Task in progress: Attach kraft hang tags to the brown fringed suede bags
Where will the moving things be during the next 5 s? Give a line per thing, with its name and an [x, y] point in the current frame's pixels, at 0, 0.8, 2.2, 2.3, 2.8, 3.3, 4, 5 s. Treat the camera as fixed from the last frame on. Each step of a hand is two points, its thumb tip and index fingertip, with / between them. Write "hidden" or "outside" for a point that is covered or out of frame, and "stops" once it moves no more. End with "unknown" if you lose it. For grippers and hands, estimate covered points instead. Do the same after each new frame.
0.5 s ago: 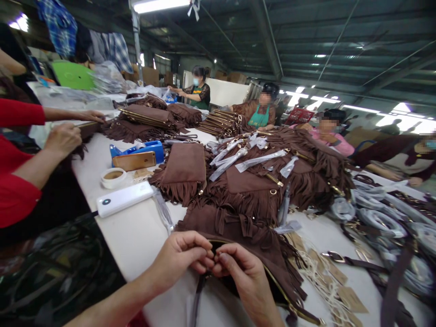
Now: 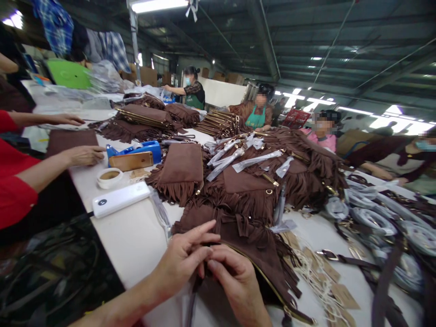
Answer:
coiled strap in plastic wrap: hidden hidden outside outside outside outside outside [212, 304]
left hand: [209, 248]/[217, 227] [207, 252]/[203, 262] [203, 258]/[204, 271] [203, 258]/[203, 273] [203, 260]/[204, 276] [201, 255]/[203, 268] [198, 257]/[203, 266] [199, 252]/[205, 249]
right hand: [209, 263]/[204, 270] [221, 252]/[218, 256] [217, 258]/[213, 269] [217, 258]/[213, 272] [215, 260]/[212, 275] [214, 260]/[210, 272] [211, 257]/[207, 269] unknown

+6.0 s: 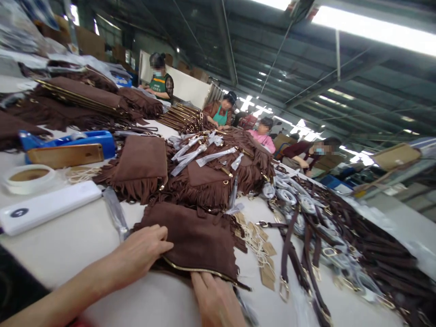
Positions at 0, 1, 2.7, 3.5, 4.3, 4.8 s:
brown fringed suede bag: [194, 241] [182, 237] [188, 252] [176, 247] [223, 250] [223, 250]
kraft hang tag with string: hidden hidden [268, 273] [299, 238] [395, 277] hidden
left hand: [157, 246]/[168, 254] [249, 297]/[241, 304] [156, 246]/[170, 239] [188, 259]/[207, 251] [299, 279]/[281, 284] outside

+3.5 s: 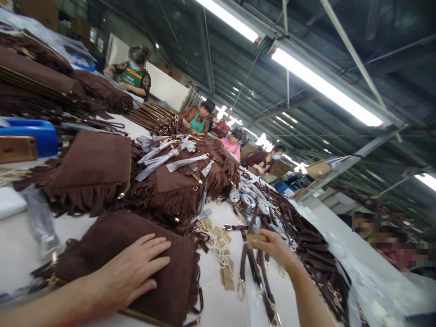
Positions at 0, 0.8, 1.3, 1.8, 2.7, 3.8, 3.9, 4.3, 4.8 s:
brown fringed suede bag: [133, 268] [186, 264] [186, 264] [186, 264] [122, 261] [121, 248] [122, 248] [126, 246] [127, 247]
kraft hang tag with string: [255, 241] [313, 270] outside outside outside [88, 302] [90, 301] [95, 303] [92, 305]
left hand: [147, 279]/[170, 267] [252, 282]/[238, 289] outside [227, 315]/outside [20, 276]/[57, 261] [40, 278]/[25, 286] [45, 283]/[22, 293] [48, 276]/[28, 298] [49, 281]/[66, 270]
right hand: [252, 239]/[257, 243] [315, 273]/[310, 265] outside outside/[208, 297] [109, 274]/[113, 287] [80, 261]/[79, 274] [83, 260]/[81, 273] [86, 260]/[88, 271] [82, 259]/[84, 268]

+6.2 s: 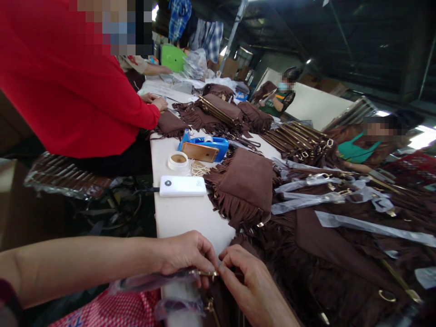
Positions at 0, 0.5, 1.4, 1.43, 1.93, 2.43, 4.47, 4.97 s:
brown fringed suede bag: [249, 291] [257, 287] stops
kraft hang tag with string: [232, 317] [229, 302] [226, 290] [226, 291] [222, 282] hidden hidden hidden
left hand: [215, 277]/[217, 272] [225, 228]/[227, 234] [221, 256]/[220, 254] [221, 256]/[219, 254] [223, 252]/[217, 246] [213, 251]/[217, 248] unknown
right hand: [220, 265]/[221, 281] [230, 254]/[225, 258] [229, 245]/[224, 249] [229, 245]/[225, 249] [231, 254]/[227, 252] [223, 283]/[213, 275] [316, 180]/[316, 182] outside

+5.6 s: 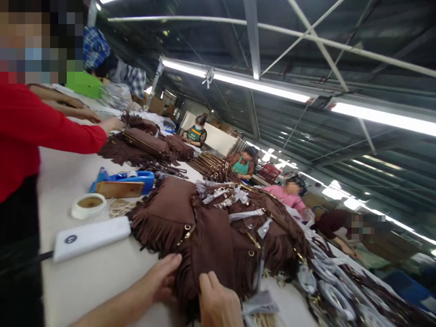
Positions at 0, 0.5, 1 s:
brown fringed suede bag: [211, 250] [198, 285] [217, 315]
left hand: [181, 257]/[185, 258] [197, 258]/[195, 244] [178, 304]/[176, 311]
right hand: [210, 290]/[201, 291] [238, 274]/[231, 281] [236, 289]/[231, 279]

